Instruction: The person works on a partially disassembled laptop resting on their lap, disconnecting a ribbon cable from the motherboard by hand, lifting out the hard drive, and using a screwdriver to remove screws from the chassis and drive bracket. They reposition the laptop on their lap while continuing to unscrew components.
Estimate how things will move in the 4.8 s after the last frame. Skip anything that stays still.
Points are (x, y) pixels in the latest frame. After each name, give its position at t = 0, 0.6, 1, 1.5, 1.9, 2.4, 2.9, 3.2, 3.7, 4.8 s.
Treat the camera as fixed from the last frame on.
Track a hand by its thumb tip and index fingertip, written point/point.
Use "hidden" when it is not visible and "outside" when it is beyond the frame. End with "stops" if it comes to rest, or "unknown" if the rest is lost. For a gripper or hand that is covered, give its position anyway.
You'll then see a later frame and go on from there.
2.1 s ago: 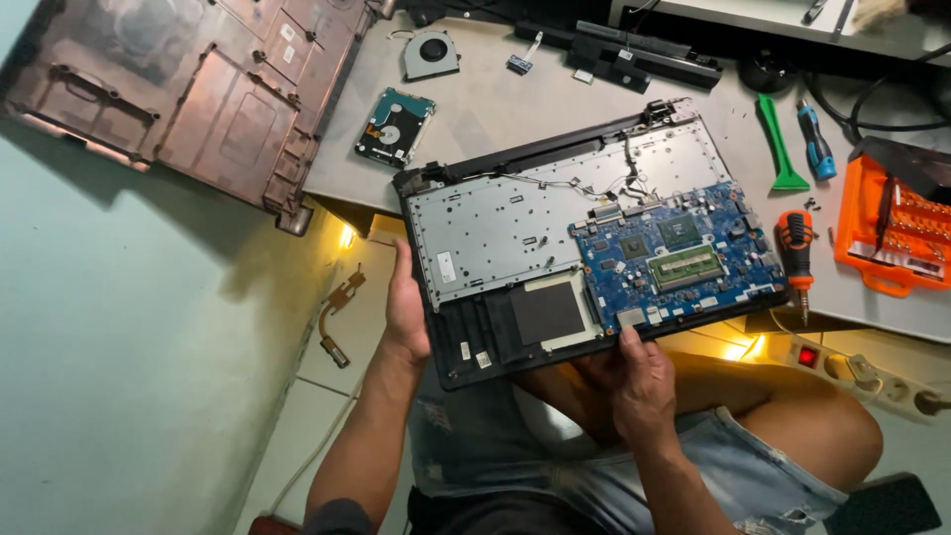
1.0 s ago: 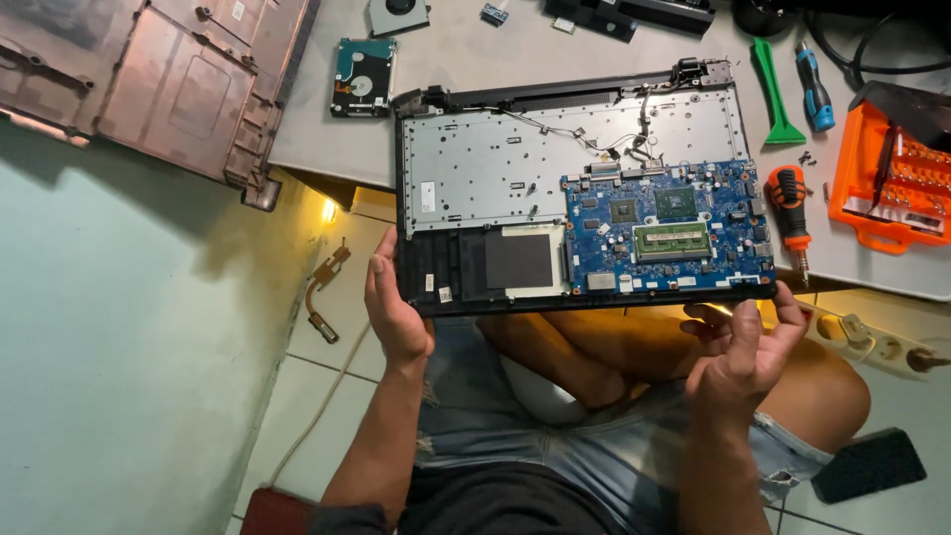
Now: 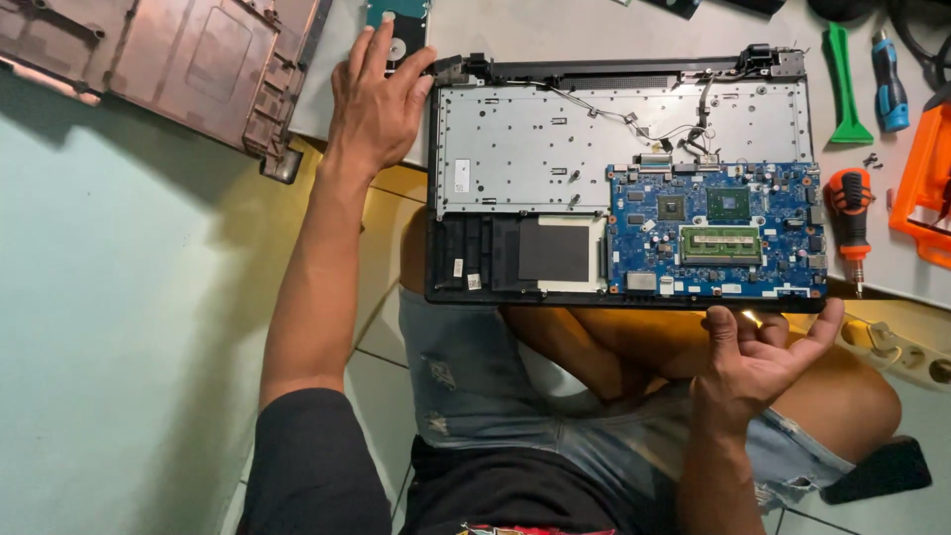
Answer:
hard drive in metal bracket: (395, 36) (384, 30) (375, 27) (387, 25) (389, 49) (389, 91) (389, 91) (389, 91) (389, 91) (394, 108)
left hand: (422, 81)/(430, 53) (396, 86)/(412, 56) (384, 83)/(392, 64) (415, 54)/outside (427, 95)/(343, 16) (471, 334)/(419, 298) (456, 370)/(425, 345) (440, 283)/(438, 270) (438, 299)/(424, 276) (426, 110)/(377, 96)
right hand: (718, 307)/(836, 307) (741, 307)/(835, 304) (730, 310)/(839, 312) (720, 309)/(833, 317) (717, 302)/(832, 313) (643, 335)/(678, 311) (534, 420)/(544, 382) (522, 448)/(531, 411) (581, 439)/(576, 412) (585, 410)/(584, 417)

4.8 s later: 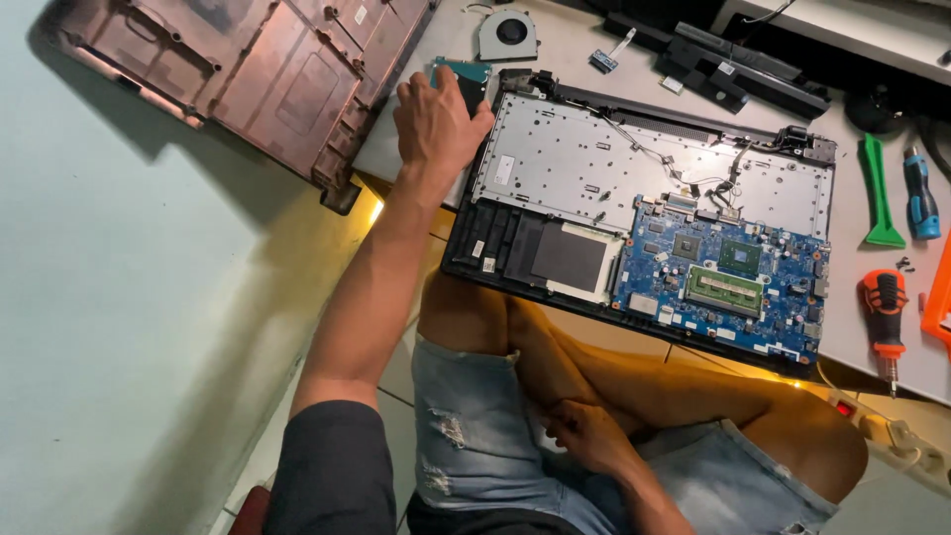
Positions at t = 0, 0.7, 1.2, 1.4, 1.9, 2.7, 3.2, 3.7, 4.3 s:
hard drive in metal bracket: (459, 94) (437, 104) stops
left hand: (486, 105)/(446, 81) (543, 196)/(542, 179) (558, 213)/(549, 212) (557, 213)/(547, 211) (575, 207)/(547, 205) (565, 210)/(547, 206) (550, 209)/(531, 216) (556, 384)/(550, 373) (612, 308)/(611, 305)
right hand: (555, 428)/(552, 436) (552, 429)/(558, 426) (552, 433)/(555, 427) (555, 433)/(552, 424) (556, 433)/(554, 426) (551, 444)/(552, 407) (645, 305)/(649, 292) (627, 232)/(636, 233) (630, 227)/(642, 230)

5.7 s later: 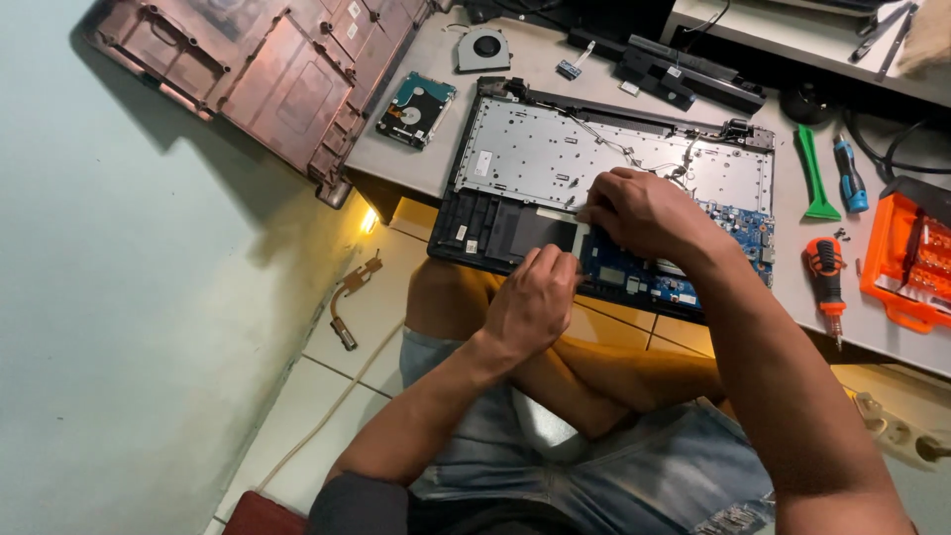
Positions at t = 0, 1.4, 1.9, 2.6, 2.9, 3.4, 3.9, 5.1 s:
orange and black screwdriver: (828, 284) (828, 284) (828, 284) (828, 284) (828, 284) (831, 281) (628, 233) (588, 246)
left hand: (570, 282)/(566, 283) (537, 166)/(541, 159) (497, 211)/(492, 187) (506, 256)/(509, 241) (566, 283)/(561, 279) (574, 277)/(564, 281) (573, 278)/(568, 274) (568, 272)/(563, 276)
right hand: (589, 215)/(599, 208) (590, 216)/(599, 216) (589, 215)/(596, 213) (608, 161)/(611, 160) (847, 288)/(869, 285) (831, 296)/(840, 293) (608, 258)/(661, 199) (600, 248)/(596, 217)

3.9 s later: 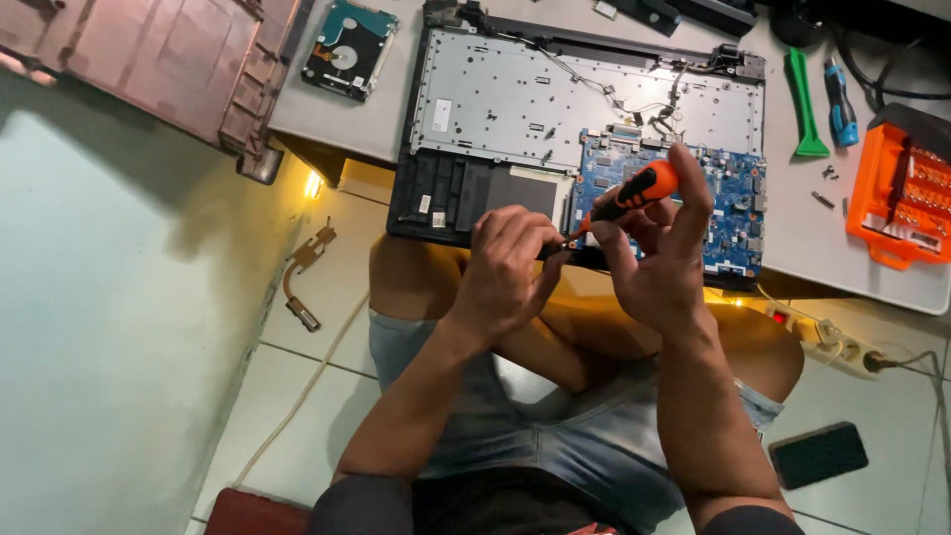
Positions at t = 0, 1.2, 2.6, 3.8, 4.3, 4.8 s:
orange and black screwdriver: (629, 198) (588, 221) (601, 218) (601, 220) (612, 222) (732, 238)
left hand: (568, 254)/(557, 245) (558, 244)/(552, 248) (565, 247)/(560, 243) (566, 242)/(559, 243) (568, 242)/(558, 245) (491, 133)/(481, 123)
right hand: (604, 226)/(672, 157) (603, 223)/(596, 185) (630, 221)/(619, 177) (587, 236)/(609, 175) (619, 229)/(617, 190) (774, 245)/(802, 218)

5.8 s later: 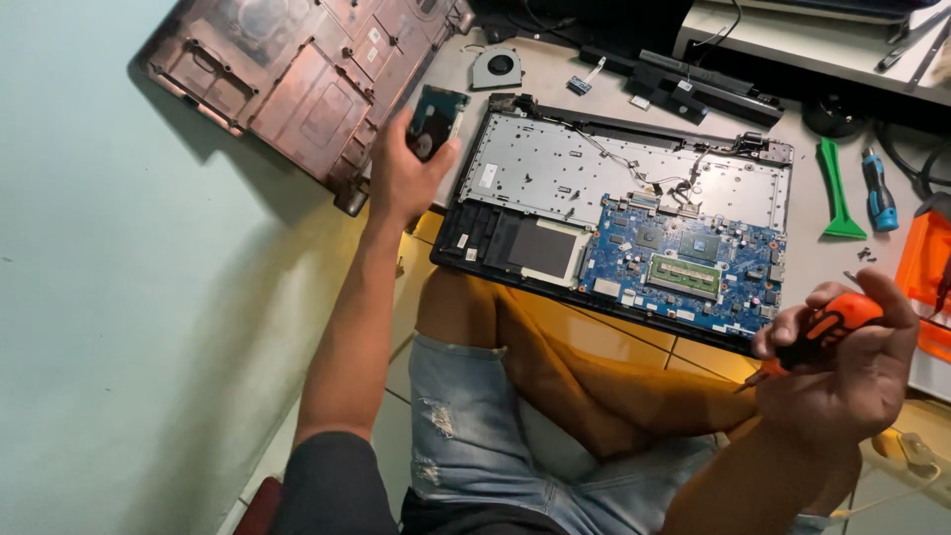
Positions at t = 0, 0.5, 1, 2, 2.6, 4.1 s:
hard drive in metal bracket: (434, 125) (567, 304) (578, 312) (520, 235) (536, 247) (538, 250)
orange and black screwdriver: (817, 339) (642, 345) (634, 337) (694, 332) (713, 329) (724, 326)
left hand: (454, 143)/(431, 128) (569, 364)/(575, 244) (574, 363)/(579, 255) (516, 271)/(531, 193) (520, 281)/(557, 219) (523, 283)/(546, 217)
right hand: (880, 332)/(868, 282) (594, 358)/(615, 287) (589, 350)/(607, 279) (666, 333)/(671, 278) (689, 331)/(692, 277) (703, 329)/(706, 278)

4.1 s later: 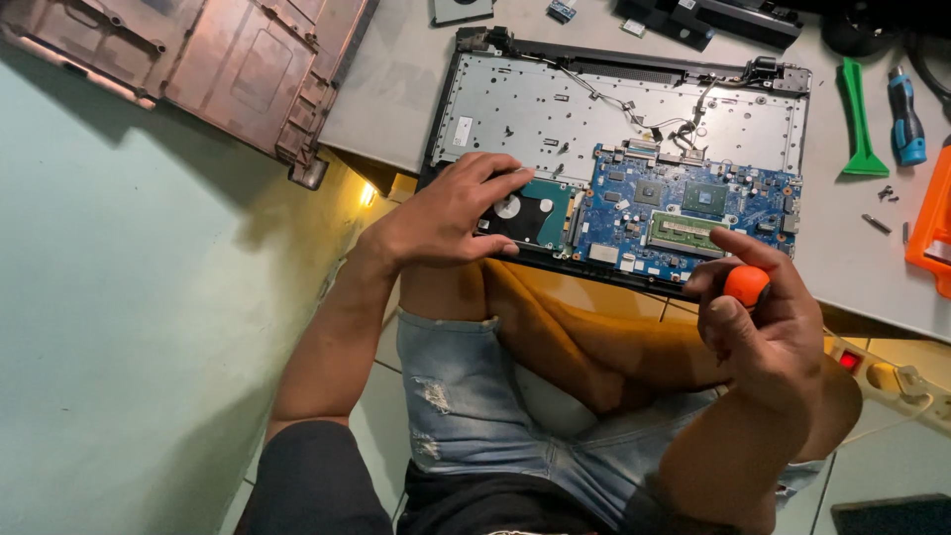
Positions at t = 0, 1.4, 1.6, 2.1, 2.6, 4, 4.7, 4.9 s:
orange and black screwdriver: (743, 293) (733, 291) (732, 290) (729, 291) (731, 291) (717, 285) stops
left hand: (514, 252)/(534, 174) (507, 222)/(521, 168) (509, 225)/(521, 191) (508, 209)/(518, 197) (492, 220)/(515, 191) (482, 249)/(514, 233) (528, 251)/(550, 178) (529, 249)/(551, 180)
right hand: (720, 299)/(721, 236) (709, 299)/(712, 236) (708, 297)/(710, 236) (703, 299)/(707, 236) (707, 300)/(711, 236) (691, 296)/(696, 235) (693, 289)/(697, 230) (695, 289)/(700, 229)

